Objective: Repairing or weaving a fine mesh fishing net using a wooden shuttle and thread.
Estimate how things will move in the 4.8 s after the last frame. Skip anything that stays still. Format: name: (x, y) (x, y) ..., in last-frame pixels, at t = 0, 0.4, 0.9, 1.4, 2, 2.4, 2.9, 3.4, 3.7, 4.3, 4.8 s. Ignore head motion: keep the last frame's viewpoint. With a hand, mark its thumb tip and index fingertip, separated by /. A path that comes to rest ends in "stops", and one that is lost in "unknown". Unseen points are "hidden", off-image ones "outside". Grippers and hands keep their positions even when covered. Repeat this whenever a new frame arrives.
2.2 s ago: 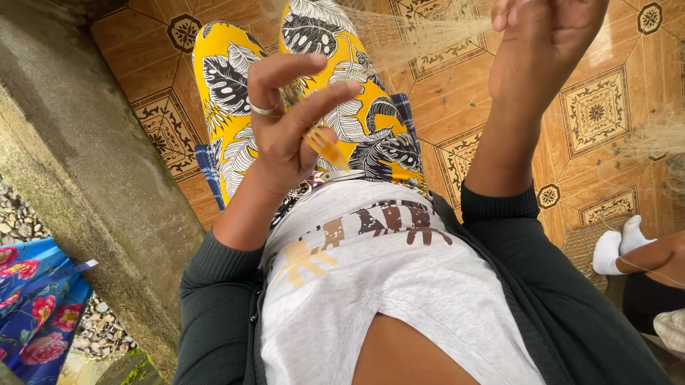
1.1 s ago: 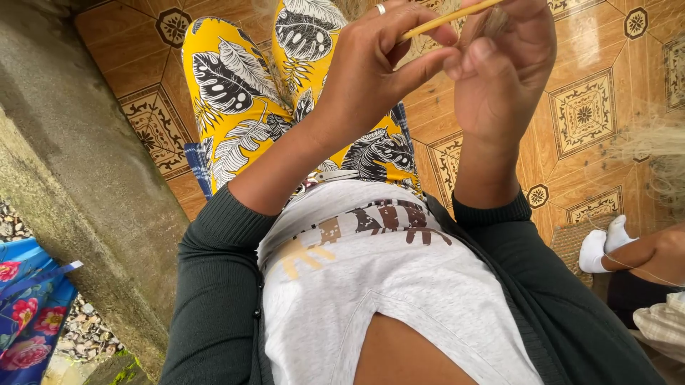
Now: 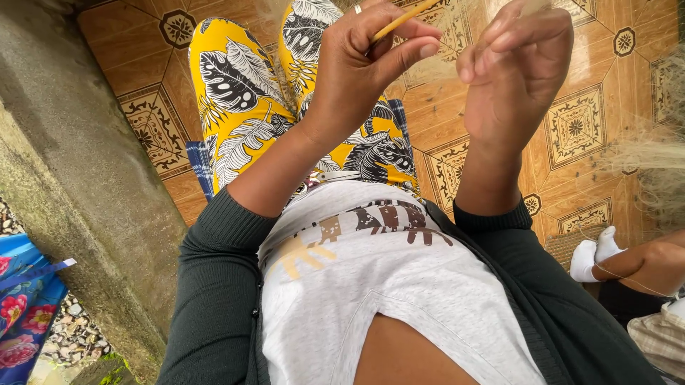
wooden netting shuttle: (392, 25) (387, 23) (424, 30) (428, 34) (461, 54) (441, 54) (421, 83) (413, 89) (411, 109) (408, 127) (403, 118)
fine mesh fishing net: (449, 53) (452, 55) (472, 59) (481, 39) (477, 37) (459, 66) (447, 58) (434, 58) (434, 59) (438, 67) (430, 66)
left hand: (439, 43)/(436, 37) (434, 29)/(425, 43) (461, 43)/(458, 46) (468, 52)/(463, 58) (472, 68)/(468, 56) (413, 68)/(425, 39) (412, 85)/(405, 89) (410, 93)/(405, 102) (416, 110)/(413, 123) (421, 123)/(422, 135) (415, 108)/(424, 118)
right hand: (490, 40)/(507, 44) (494, 36)/(491, 53) (490, 42)/(522, 33) (502, 32)/(490, 39) (494, 52)/(513, 59) (500, 43)/(534, 53) (487, 36)/(520, 51) (481, 44)/(511, 60) (486, 46)/(516, 62) (485, 53)/(515, 67) (478, 57)/(511, 72)

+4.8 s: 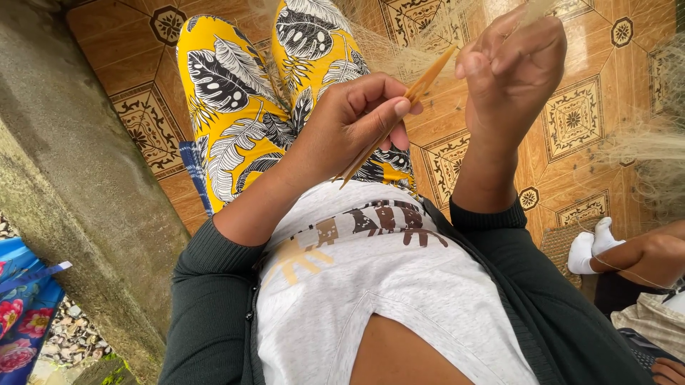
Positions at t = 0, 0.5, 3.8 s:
wooden netting shuttle: (396, 113) (392, 100) (373, 22)
left hand: (408, 103)/(417, 113) (400, 86)/(413, 94) (395, 34)/(411, 28)
right hand: (472, 49)/(506, 64) (467, 52)/(500, 65) (488, 45)/outside

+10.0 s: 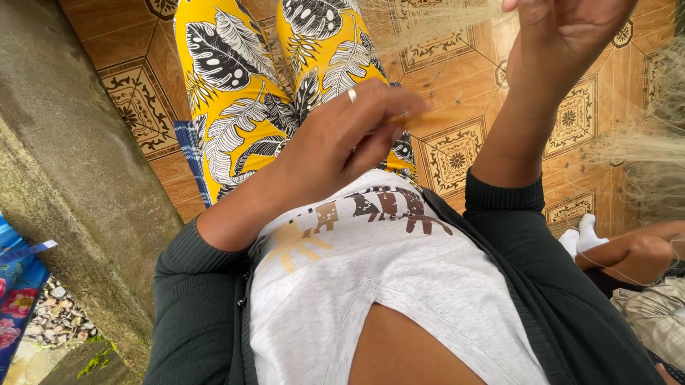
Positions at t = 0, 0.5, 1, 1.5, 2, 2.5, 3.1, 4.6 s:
wooden netting shuttle: (420, 118) (432, 99) (434, 82) (423, 31) (406, 67) (370, 38) (346, 23) outside
fine mesh fishing net: hidden (464, 28) (482, 42) (477, 37) (475, 49) (449, 60) (426, 57) (423, 73)
left hand: (395, 120)/(418, 107) (455, 75)/(459, 67) (454, 58)/(459, 42) (414, 44)/(415, 6) (398, 82)/(436, 55) (333, 11)/(360, 10) (335, 24)/outside outside

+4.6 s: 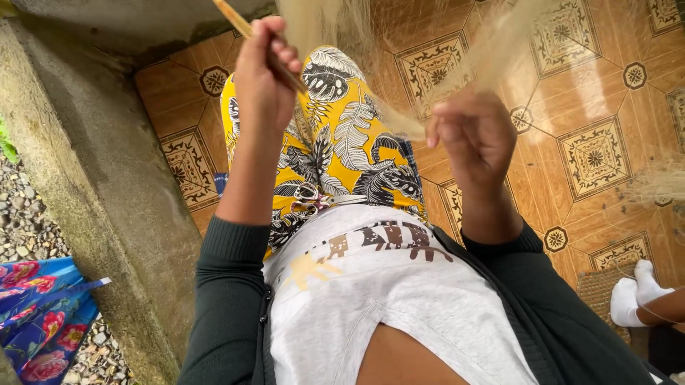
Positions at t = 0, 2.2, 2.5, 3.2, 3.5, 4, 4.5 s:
wooden netting shuttle: (263, 48) hidden (560, 222) (556, 264) (587, 273) (549, 197) (513, 177)
fine mesh fishing net: (405, 118) hidden (437, 130) (448, 180) (457, 191) (450, 162) (434, 156)

